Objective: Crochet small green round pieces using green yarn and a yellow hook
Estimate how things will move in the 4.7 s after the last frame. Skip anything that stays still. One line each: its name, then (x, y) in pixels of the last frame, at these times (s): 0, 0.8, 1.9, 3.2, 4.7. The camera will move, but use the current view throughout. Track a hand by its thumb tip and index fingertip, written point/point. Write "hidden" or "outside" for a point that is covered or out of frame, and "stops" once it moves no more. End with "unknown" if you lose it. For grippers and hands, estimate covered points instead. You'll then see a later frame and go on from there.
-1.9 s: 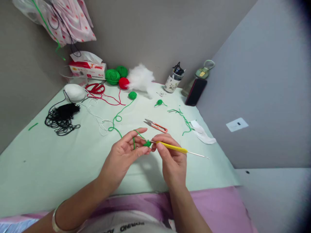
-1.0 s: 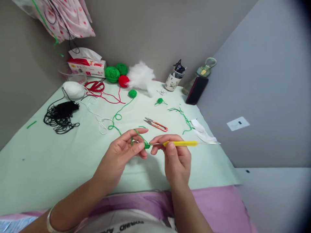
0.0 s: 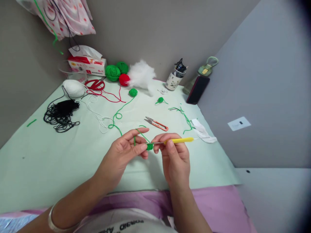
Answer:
yellow-handled crochet hook: (178, 140) (156, 178) (177, 145) (183, 148) (183, 153)
right hand: (168, 138)/(161, 143) (151, 153)/(141, 148) (160, 141)/(155, 141) (170, 143)/(162, 142) (168, 146)/(158, 147)

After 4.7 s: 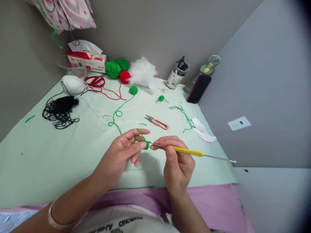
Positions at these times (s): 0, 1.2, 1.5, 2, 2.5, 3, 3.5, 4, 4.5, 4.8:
yellow-handled crochet hook: (185, 151) (178, 141) (185, 149) (171, 174) (184, 152) (175, 158) (175, 139) (183, 157) (158, 181) (177, 162)
left hand: (150, 140)/(151, 132) (150, 148)/(139, 120) (147, 147)/(137, 118) (149, 145)/(135, 116) (146, 140)/(143, 123) (149, 140)/(149, 129) (149, 141)/(149, 128) (148, 142)/(147, 127) (151, 147)/(144, 124) (145, 139)/(147, 128)
right hand: (169, 144)/(159, 145) (170, 137)/(162, 142) (167, 145)/(159, 145) (154, 156)/(146, 151) (167, 147)/(159, 146) (159, 147)/(151, 143) (165, 138)/(157, 139) (163, 150)/(154, 147) (148, 155)/(140, 148) (158, 152)/(150, 147)

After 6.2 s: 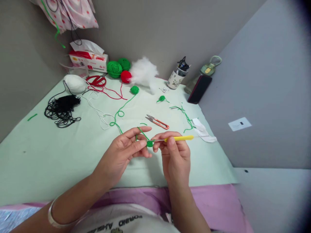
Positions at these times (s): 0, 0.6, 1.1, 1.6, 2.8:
yellow-handled crochet hook: (178, 138) (175, 172) (184, 146) (186, 142) (187, 152)
small green crochet round with working yarn: (150, 144) (149, 144) (149, 147) (146, 140) (143, 142)
right hand: (169, 136)/(162, 138) (158, 154)/(149, 149) (169, 142)/(161, 143) (170, 139)/(163, 139) (165, 145)/(158, 141)

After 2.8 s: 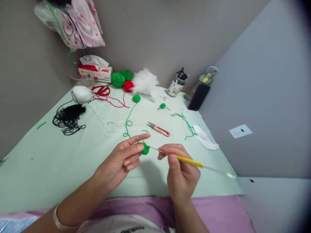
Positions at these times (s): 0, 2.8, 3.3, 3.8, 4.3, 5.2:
yellow-handled crochet hook: (186, 160) (176, 145) (181, 148) (190, 153) (184, 150) (185, 174)
small green crochet round with working yarn: (145, 150) (161, 156) (160, 160) (159, 150) (155, 148) (149, 148)
right hand: (165, 153)/(158, 149) (168, 142)/(160, 146) (171, 145)/(161, 147) (175, 145)/(169, 144) (170, 144)/(163, 144) (165, 158)/(155, 155)

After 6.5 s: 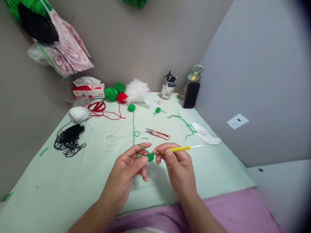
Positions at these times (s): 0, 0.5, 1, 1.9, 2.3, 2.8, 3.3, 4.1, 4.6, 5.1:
yellow-handled crochet hook: (176, 150) (184, 163) (184, 158) (177, 154) (177, 152) (185, 173) (185, 164) (178, 159) (182, 160) (177, 159)
right hand: (165, 149)/(157, 151) (166, 159)/(156, 158) (166, 156)/(157, 156) (162, 153)/(155, 154) (166, 151)/(159, 153) (165, 166)/(157, 164) (167, 159)/(158, 159) (162, 154)/(155, 155) (166, 159)/(156, 158) (164, 156)/(156, 158)

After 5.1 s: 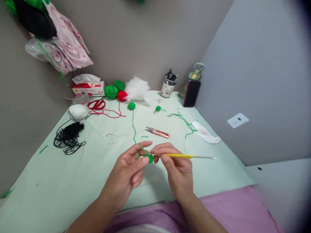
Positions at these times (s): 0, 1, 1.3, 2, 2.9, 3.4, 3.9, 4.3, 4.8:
yellow-handled crochet hook: (177, 156) (179, 148) (184, 167) (177, 169) (178, 148) (176, 184) (179, 159) (183, 152) (180, 149)
right hand: (164, 153)/(155, 155) (171, 148)/(161, 152) (164, 161)/(155, 158) (158, 160)/(150, 157) (169, 148)/(160, 153) (160, 166)/(148, 161) (162, 155)/(154, 154) (166, 152)/(159, 152) (169, 150)/(161, 154)

